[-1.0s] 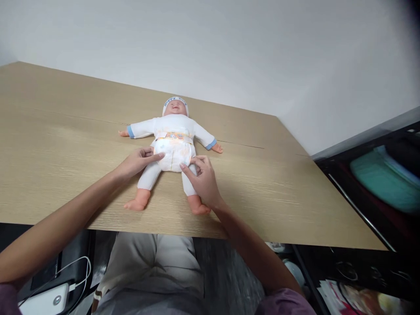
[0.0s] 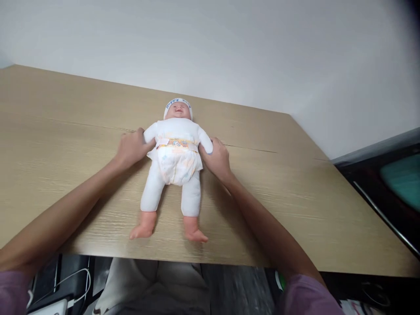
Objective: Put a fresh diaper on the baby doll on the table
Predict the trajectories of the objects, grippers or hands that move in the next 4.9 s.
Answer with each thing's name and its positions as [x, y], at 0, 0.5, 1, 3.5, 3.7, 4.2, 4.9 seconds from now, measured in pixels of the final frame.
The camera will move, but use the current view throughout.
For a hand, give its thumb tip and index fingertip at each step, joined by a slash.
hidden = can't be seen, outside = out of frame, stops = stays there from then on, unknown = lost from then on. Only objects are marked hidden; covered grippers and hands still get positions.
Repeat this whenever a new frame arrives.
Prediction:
baby doll in white outfit: [177, 143] outside outside outside outside outside outside
white diaper with orange print: [177, 162] outside outside [179, 236] [177, 235] [179, 245] [179, 245]
left hand: [155, 139]/[144, 139] outside outside outside outside outside outside
right hand: [201, 143]/[204, 142] [247, 271]/[234, 240] [193, 298]/[188, 287] [187, 264]/[193, 246] [184, 267]/[189, 247] [172, 275]/[171, 258] outside

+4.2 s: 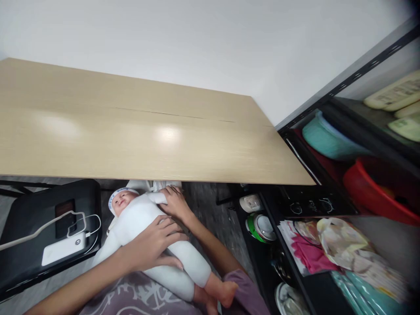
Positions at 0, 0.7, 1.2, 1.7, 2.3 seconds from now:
baby doll in white outfit: [148, 227] [146, 251] [171, 210] [166, 169] [163, 129]
left hand: [183, 266]/[189, 243] [112, 262]/[99, 242] [137, 202]/[136, 176] [138, 158]/[129, 150] [142, 124]/[134, 117]
right hand: [160, 202]/[159, 194] [161, 208]/[154, 197] [202, 188]/[202, 179] [194, 160]/[195, 155] [186, 128]/[188, 126]

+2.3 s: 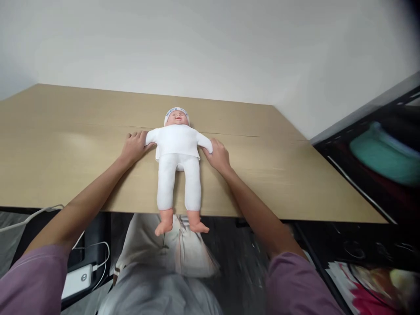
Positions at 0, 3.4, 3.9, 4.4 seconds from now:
baby doll in white outfit: [178, 151] [178, 123] stops
right hand: [203, 146]/[205, 143] [183, 251]/[177, 248] stops

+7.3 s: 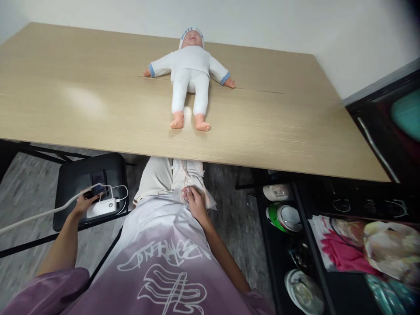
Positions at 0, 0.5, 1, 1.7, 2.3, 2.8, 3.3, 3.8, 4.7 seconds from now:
white diaper with orange print: [190, 182] [190, 182] [190, 182] [190, 182] [188, 183] [202, 203] [190, 169] [188, 160] [187, 155]
left hand: [102, 193]/[94, 190] [97, 188]/[94, 190] [101, 189]/[95, 191] [90, 184]/[83, 191] [187, 174]/[180, 180] [186, 202]/[182, 187] [180, 182]/[172, 170] [169, 174]/[170, 163] [197, 116]/[203, 115]
right hand: [188, 189]/[182, 193] [188, 189]/[182, 193] [188, 189]/[182, 193] [198, 187]/[192, 189] [195, 177]/[198, 179] [210, 207]/[208, 190] [212, 176]/[215, 166] [179, 153]/[179, 134] [177, 151]/[178, 133]

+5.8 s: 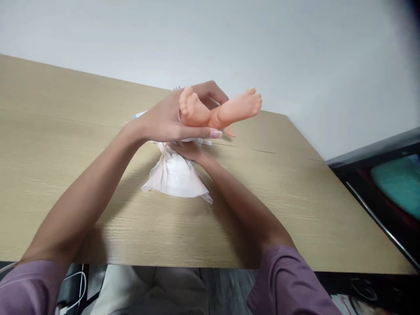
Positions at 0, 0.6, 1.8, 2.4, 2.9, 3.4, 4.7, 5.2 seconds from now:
baby doll in white outfit: [180, 118] [184, 131] [181, 133] [177, 144] stops
white diaper with orange print: [176, 168] [183, 191] [183, 191] [179, 187] [182, 162] [179, 160] [177, 168] [176, 168]
left hand: [221, 139]/[227, 115] [199, 185]/[206, 161] [162, 198]/[162, 179] [158, 193]/[155, 192] [169, 130]/[160, 137] [166, 132]/[158, 142] [200, 165]/[200, 148] [197, 163]/[201, 144]
right hand: [168, 141]/[166, 134] [196, 170]/[199, 143] [194, 203]/[193, 179] [203, 201]/[193, 196] [205, 144]/[203, 152] [199, 146]/[199, 148] [217, 159]/[221, 171] [192, 148]/[194, 147]

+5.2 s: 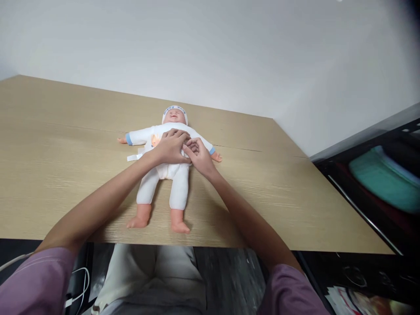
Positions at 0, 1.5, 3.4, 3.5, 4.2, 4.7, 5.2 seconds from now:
left hand: [189, 160]/[192, 143] [141, 163]/[129, 161] [164, 140]/[155, 139] unknown
right hand: [183, 146]/[186, 146] [150, 143]/[148, 141] [171, 137]/[166, 120] [178, 134]/[169, 119] [176, 178]/[178, 179] [173, 183]/[172, 179] [177, 176]/[185, 172]

